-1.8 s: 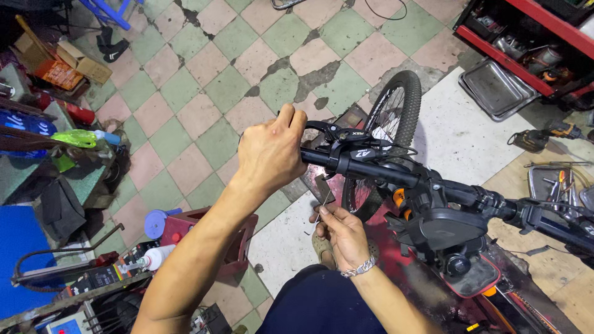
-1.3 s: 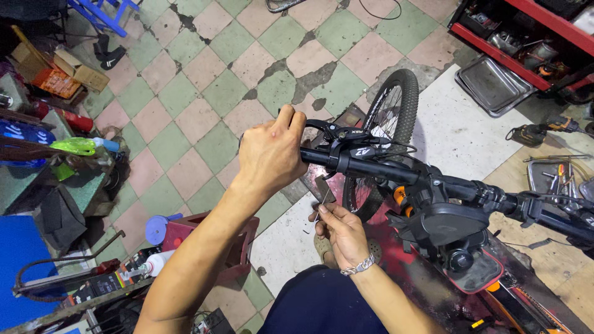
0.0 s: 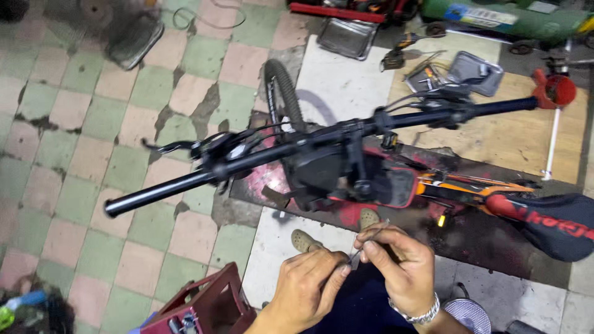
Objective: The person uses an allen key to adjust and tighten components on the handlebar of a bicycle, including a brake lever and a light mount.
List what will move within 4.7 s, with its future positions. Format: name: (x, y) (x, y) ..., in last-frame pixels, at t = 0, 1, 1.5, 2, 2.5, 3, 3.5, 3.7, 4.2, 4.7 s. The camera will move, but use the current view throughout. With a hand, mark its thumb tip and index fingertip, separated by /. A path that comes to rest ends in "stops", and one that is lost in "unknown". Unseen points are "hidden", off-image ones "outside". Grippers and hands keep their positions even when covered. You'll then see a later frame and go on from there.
small silver allen key: (364, 245) (481, 169) (477, 167) (474, 154) (453, 136) (434, 119) (435, 118) (431, 118) (434, 112) (433, 112)
orange and black mountain bicycle: (381, 176) (384, 162) stops
left hand: (347, 266)/(342, 264) (473, 197)/(466, 200) (470, 200)/(462, 205) (469, 181)/(470, 188) (445, 141)/(440, 138) (442, 119)/(428, 116) (441, 118)/(428, 114) (440, 119)/(429, 115) (439, 114)/(433, 110) (436, 116)/(430, 114)
right hand: (368, 246)/(363, 241) (462, 104)/(470, 95) (460, 106)/(470, 84) (492, 166)/(484, 160) (470, 139)/(466, 138) (457, 118)/(451, 117) (461, 115)/(454, 113) (459, 115)/(450, 109) (462, 113)/(450, 104) (465, 95)/(454, 94)

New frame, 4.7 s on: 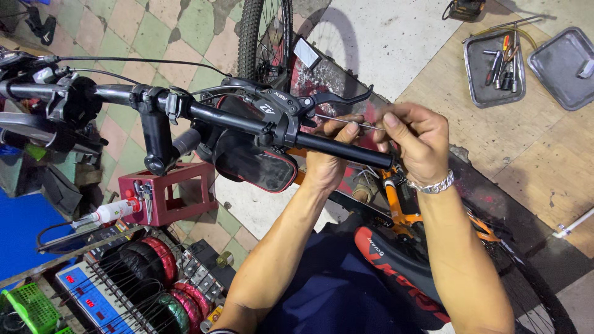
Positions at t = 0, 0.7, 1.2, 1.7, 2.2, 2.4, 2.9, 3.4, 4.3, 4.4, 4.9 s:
small silver allen key: (347, 122) (344, 123) (346, 133) (348, 185) (344, 186) (340, 186) hidden hidden hidden hidden hidden
orange and black mountain bicycle: (274, 150) (274, 150) (274, 150) (271, 152) (268, 152) (266, 154) (263, 147) (222, 121) (219, 132) stops
left hand: (353, 127)/(357, 120) (350, 130)/(355, 123) (359, 149)/(361, 141) (362, 196)/(364, 190) (354, 200)/(356, 197) (351, 200)/(353, 195) (303, 204)/(311, 188) outside (33, 167)/outside (38, 169)/(3, 152) (36, 165)/outside
right hand: (387, 118)/(380, 109) (378, 133)/(376, 135) (374, 143)/(399, 113) (346, 139)/(358, 113) (353, 148)/(366, 115) (348, 144)/(362, 116) (362, 135)/(373, 87) (385, 30)/outside outside outside outside

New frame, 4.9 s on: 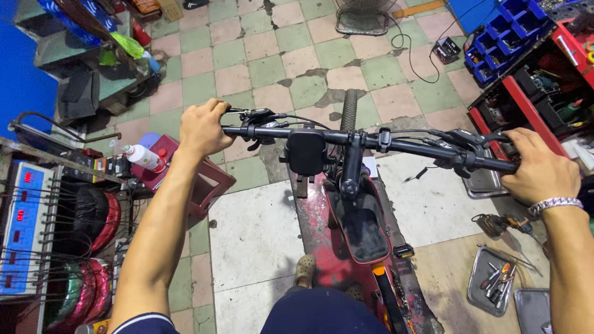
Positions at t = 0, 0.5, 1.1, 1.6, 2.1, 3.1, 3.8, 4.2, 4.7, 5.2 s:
left hand: (234, 130)/(229, 108) (230, 132)/(225, 111) (229, 132)/(225, 113) (230, 132)/(223, 113) (230, 131)/(223, 113) (228, 134)/(226, 101) (230, 133)/(226, 94) (228, 131)/(225, 104) (226, 132)/(219, 112) (225, 134)/(218, 114)
right hand: (507, 173)/(508, 134) (506, 174)/(515, 153) (505, 177)/(511, 148) (505, 176)/(507, 139) (504, 176)/(505, 138) (502, 179)/(511, 142) (500, 179)/(506, 134) (500, 181)/(506, 137) (500, 176)/(508, 150) (497, 176)/(507, 154)

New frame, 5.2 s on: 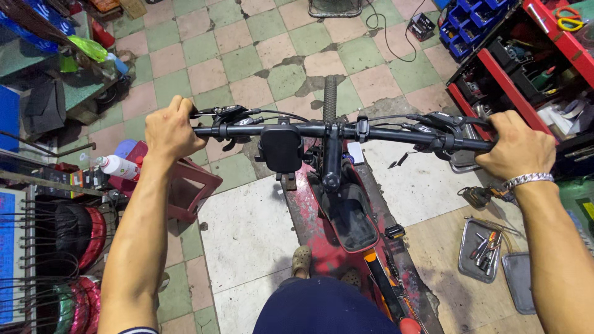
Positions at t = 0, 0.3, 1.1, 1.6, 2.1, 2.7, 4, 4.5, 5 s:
small silver allen key: hidden hidden hidden (233, 232) (114, 222) (119, 246) (53, 178) (38, 180) (47, 156)
allen key set in blue holder: hidden hidden (148, 178) (148, 178) (148, 178) (164, 189) (82, 177) (65, 177) (52, 174)
orange and black mountain bicycle: (348, 198) (348, 199) (341, 217) stops
left hand: (202, 132)/(191, 112) (205, 131)/(197, 99) (268, 222)/(264, 226) (218, 235)/(220, 233) (113, 221)/(116, 222) (111, 239)/(112, 243) (59, 177)/(59, 172) (36, 193)/(29, 184) (48, 156)/(48, 159)
right hand: (482, 149)/(491, 126) (485, 157)/(487, 111) (345, 248)/(343, 235) (241, 224)/(241, 222) (168, 204)/(168, 210) (166, 186)/(178, 195) (99, 196)/(112, 181) (81, 197)/(94, 188) (74, 192)/(88, 174)

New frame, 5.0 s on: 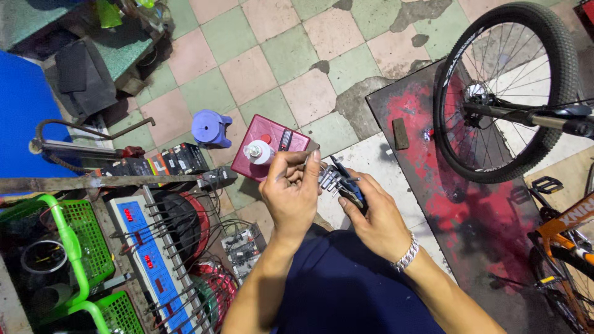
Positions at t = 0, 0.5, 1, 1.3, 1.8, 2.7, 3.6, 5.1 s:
small silver allen key: (311, 156) (314, 156) (333, 138) (359, 114) (394, 81) hidden outside outside
allen key set in blue holder: (343, 184) (346, 183) (367, 168) (389, 143) (422, 127) outside outside outside
left hand: (317, 155)/(311, 159) (317, 153)/(312, 156) (339, 133)/(335, 136) (363, 110)/(359, 113) (399, 79)/(391, 85) outside outside outside
right hand: (341, 200)/(346, 171) (342, 197)/(348, 167) (360, 189)/(365, 154) (377, 169)/(382, 136) (408, 135)/(394, 124) (472, 2)/(436, 8) outside/(524, 1) outside

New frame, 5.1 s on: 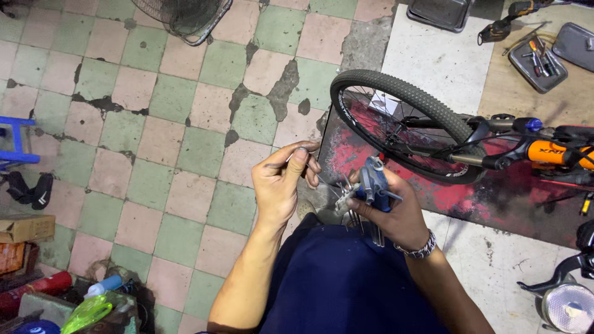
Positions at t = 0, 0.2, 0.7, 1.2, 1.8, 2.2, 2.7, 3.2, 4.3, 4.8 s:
allen key set in blue holder: (371, 193) (366, 192) (342, 166) (299, 87) (337, 131) (379, 215) outside outside outside outside
left hand: (304, 151)/(315, 145) (302, 152)/(314, 145) (320, 179)/(333, 153) (292, 105)/(301, 67) (324, 139)/(336, 136) (382, 220)/(373, 207) (485, 307)/(467, 286) (480, 277)/(475, 274) outside outside
right hand: (348, 204)/(353, 182) (345, 204)/(349, 182) (335, 168)/(332, 153) (281, 123)/(273, 112) (300, 143)/(309, 154) (351, 210)/(342, 213) (456, 322)/(436, 318) (584, 309)/(557, 311) outside outside

